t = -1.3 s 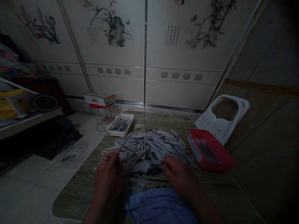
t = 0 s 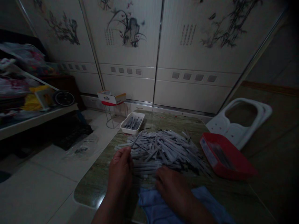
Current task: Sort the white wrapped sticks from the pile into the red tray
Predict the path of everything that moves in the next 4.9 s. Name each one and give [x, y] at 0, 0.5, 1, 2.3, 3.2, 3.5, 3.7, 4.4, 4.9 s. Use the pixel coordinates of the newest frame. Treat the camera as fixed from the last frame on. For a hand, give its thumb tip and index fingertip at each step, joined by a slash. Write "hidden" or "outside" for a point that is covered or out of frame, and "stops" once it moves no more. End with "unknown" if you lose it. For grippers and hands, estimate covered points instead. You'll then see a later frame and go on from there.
white wrapped stick: [135, 140] [154, 150] [173, 160] [179, 163] [182, 161] [182, 157] [188, 156] [228, 142] hidden
left hand: [131, 147]/[129, 153] [145, 152]/[143, 156] [159, 160]/[155, 164] [170, 163]/[166, 168] [173, 162]/[169, 168] [171, 159]/[169, 163] [177, 161]/[174, 165] [152, 149]/[151, 150] [143, 146]/[142, 147]
right hand: [161, 183]/[158, 183] [179, 160]/[177, 160] [191, 156]/[186, 159] [193, 158]/[187, 161] [194, 156]/[188, 157] [189, 157]/[183, 156] [185, 158]/[180, 160] [227, 146]/[225, 148] [224, 154]/[220, 154]

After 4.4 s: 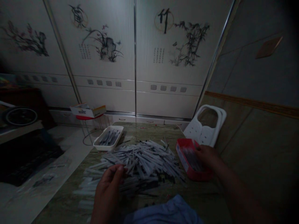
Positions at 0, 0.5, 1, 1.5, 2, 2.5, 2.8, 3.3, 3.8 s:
left hand: [123, 167]/[124, 168] [112, 166]/[113, 167] [96, 168]/[97, 169] [88, 169]/[91, 171] [94, 169]/[95, 171] [120, 171]/[123, 172] [123, 170]/[127, 175] [117, 168]/[121, 172] [118, 168]/[120, 172]
right hand: [196, 150]/[195, 152] [191, 159]/[190, 160] [132, 212]/[126, 213] [129, 210]/[124, 209] [132, 205]/[129, 207] [140, 184]/[140, 186] [153, 179]/[151, 180] [163, 196]/[160, 197] [162, 194]/[161, 197]

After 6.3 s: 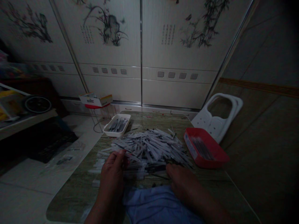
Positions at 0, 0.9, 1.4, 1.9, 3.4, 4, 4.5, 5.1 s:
white wrapped stick: [131, 156] [125, 153] [133, 151] [150, 159] [144, 160] [144, 161] [160, 164] [164, 167]
thin black stick: hidden [170, 164] [176, 166] [184, 160] hidden hidden hidden hidden
left hand: [125, 151]/[125, 155] [120, 149]/[122, 153] [134, 155]/[134, 147] [149, 163]/[154, 154] [147, 161]/[150, 152] [147, 161]/[150, 153] [153, 168]/[158, 159] [155, 171]/[162, 162]
right hand: [178, 181]/[169, 176] [177, 171]/[174, 172] [176, 165]/[169, 163] [192, 160]/[183, 158] [172, 190]/[168, 190] [166, 188]/[164, 186] [171, 168]/[169, 166] [173, 171]/[170, 169]

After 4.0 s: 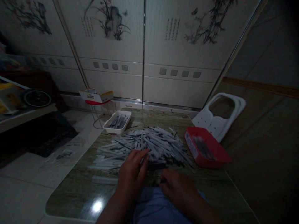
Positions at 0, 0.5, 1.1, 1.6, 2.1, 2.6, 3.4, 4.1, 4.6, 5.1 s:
white wrapped stick: [144, 159] [161, 162] [164, 165] [165, 166] [165, 166] [165, 166] [167, 167] stops
left hand: [147, 159]/[150, 151] [153, 166]/[159, 158] [155, 169]/[163, 160] [155, 169]/[163, 161] [155, 170]/[163, 162] [156, 169]/[163, 162] [157, 170]/[164, 162] stops
right hand: [165, 186]/[163, 185] [172, 167]/[170, 164] [173, 170]/[170, 168] [173, 170]/[172, 169] [173, 171]/[172, 172] [173, 170]/[171, 170] [174, 167]/[176, 176] [174, 167]/[176, 175] stops

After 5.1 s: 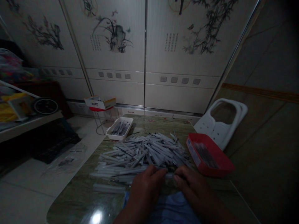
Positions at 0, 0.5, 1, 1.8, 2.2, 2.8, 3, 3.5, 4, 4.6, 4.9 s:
white wrapped stick: [169, 175] [169, 175] [170, 175] [169, 177] [167, 167] [171, 164] [172, 164] [172, 165] [169, 167] [168, 168] [165, 167]
left hand: [160, 179]/[167, 172] [160, 179]/[167, 172] [161, 181]/[168, 174] [161, 181]/[167, 173] [151, 171]/[151, 156] [144, 172]/[146, 166] [146, 172]/[147, 166] [147, 172]/[150, 169] [148, 171]/[151, 169] [153, 171]/[154, 169] [148, 163]/[147, 162]
right hand: [177, 177]/[178, 184] [178, 175]/[175, 180] [177, 176]/[179, 186] [172, 177]/[171, 185] [183, 167]/[180, 174] [188, 164]/[186, 172] [188, 164]/[186, 172] [188, 164]/[185, 172] [185, 165]/[183, 174] [185, 166]/[183, 175] [182, 168]/[182, 179]

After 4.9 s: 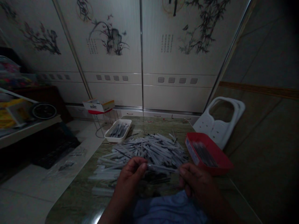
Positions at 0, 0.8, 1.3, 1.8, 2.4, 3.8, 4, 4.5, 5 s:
white wrapped stick: [163, 168] [158, 175] [158, 176] [157, 174] [206, 145] hidden hidden hidden hidden
left hand: [146, 164]/[145, 164] [146, 162]/[151, 161] [149, 164]/[152, 163] [146, 162]/[146, 157] [139, 158]/[134, 153] [130, 157]/[127, 153] [128, 157]/[126, 154] [127, 158]/[125, 156] [134, 162]/[135, 162]
right hand: [180, 168]/[180, 180] [165, 185]/[159, 181] [165, 187]/[160, 185] [165, 181]/[162, 176] [218, 153]/[216, 150] [187, 167]/[183, 165] [178, 180]/[174, 183] [174, 192]/[170, 191] [172, 185]/[169, 188]

